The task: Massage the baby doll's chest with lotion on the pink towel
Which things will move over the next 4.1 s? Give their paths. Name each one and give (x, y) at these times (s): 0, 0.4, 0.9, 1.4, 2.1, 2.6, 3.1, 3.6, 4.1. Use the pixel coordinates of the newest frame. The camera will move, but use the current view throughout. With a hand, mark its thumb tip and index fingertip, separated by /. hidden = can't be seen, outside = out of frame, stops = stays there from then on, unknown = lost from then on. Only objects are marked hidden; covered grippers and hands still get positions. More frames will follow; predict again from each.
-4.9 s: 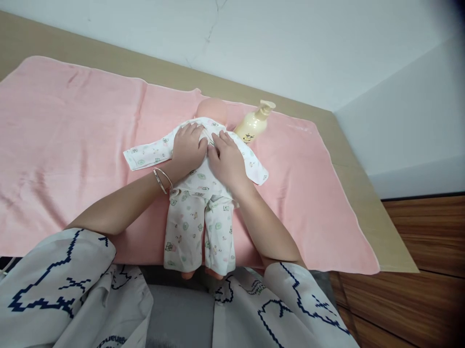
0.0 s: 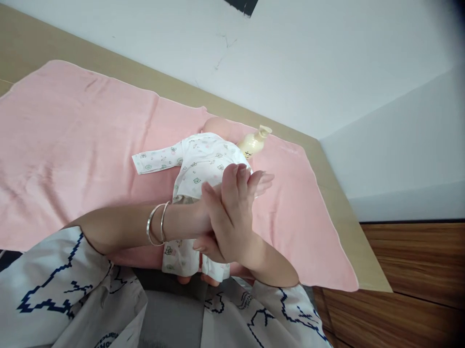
left hand: (254, 162)/(259, 150) (233, 142)/(236, 133) (204, 145)/(211, 144) (206, 145)/(212, 145) (204, 148)/(211, 146) (204, 148)/(211, 146) (204, 151)/(212, 146) (206, 148)/(208, 141) (212, 158)/(214, 152)
right hand: (181, 247)/(203, 186) (201, 184)/(212, 144) (221, 153)/(218, 144) (211, 158)/(211, 144) (217, 157)/(223, 145) (217, 155)/(220, 141) (216, 156)/(219, 144) (217, 162)/(216, 154) (221, 158)/(216, 163)

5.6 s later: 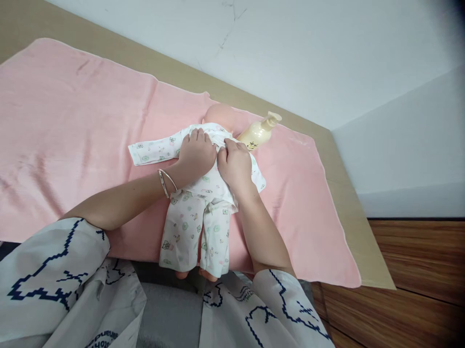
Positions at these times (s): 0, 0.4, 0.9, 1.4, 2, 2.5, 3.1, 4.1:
right hand: (224, 148)/(220, 142) (223, 147)/(221, 137) (223, 147)/(222, 135) (221, 147)/(220, 133) (220, 148)/(219, 132) (226, 149)/(217, 141) (219, 149)/(216, 133) (218, 150)/(216, 134)

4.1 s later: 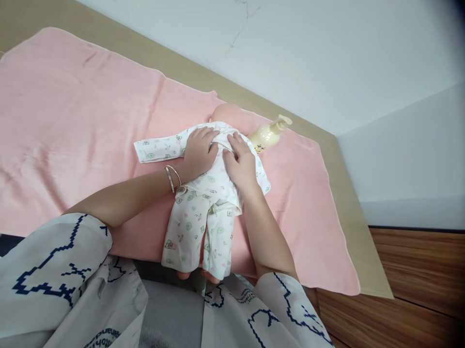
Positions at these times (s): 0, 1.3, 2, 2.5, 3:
left hand: (212, 144)/(220, 133) (210, 136)/(217, 135) (211, 135)/(216, 137) (209, 135)/(218, 139) (231, 126)/(238, 119)
right hand: (225, 151)/(224, 134) (229, 144)/(226, 139) (230, 144)/(230, 143) (229, 141)/(229, 143) (266, 130)/(261, 115)

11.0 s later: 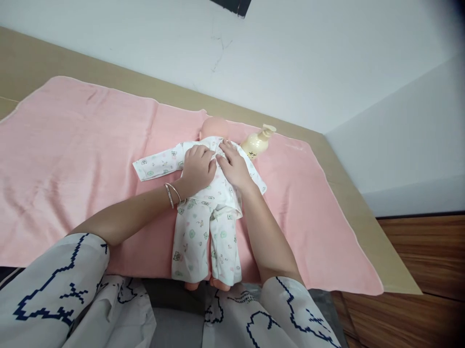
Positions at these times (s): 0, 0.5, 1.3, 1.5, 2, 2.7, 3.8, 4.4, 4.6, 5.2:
left hand: (212, 160)/(215, 157) (212, 158)/(216, 150) (212, 159)/(216, 147) (212, 160)/(217, 155) (210, 160)/(213, 146) (211, 160)/(213, 148) (211, 157)/(215, 152) (211, 158)/(215, 149) (213, 159)/(219, 156) (212, 158)/(216, 153)
right hand: (217, 155)/(216, 143) (218, 158)/(213, 146) (220, 157)/(215, 161) (219, 155)/(215, 145) (219, 157)/(214, 147) (218, 156)/(222, 144) (218, 157)/(216, 144) (219, 157)/(214, 153) (219, 158)/(213, 148) (218, 157)/(218, 146)

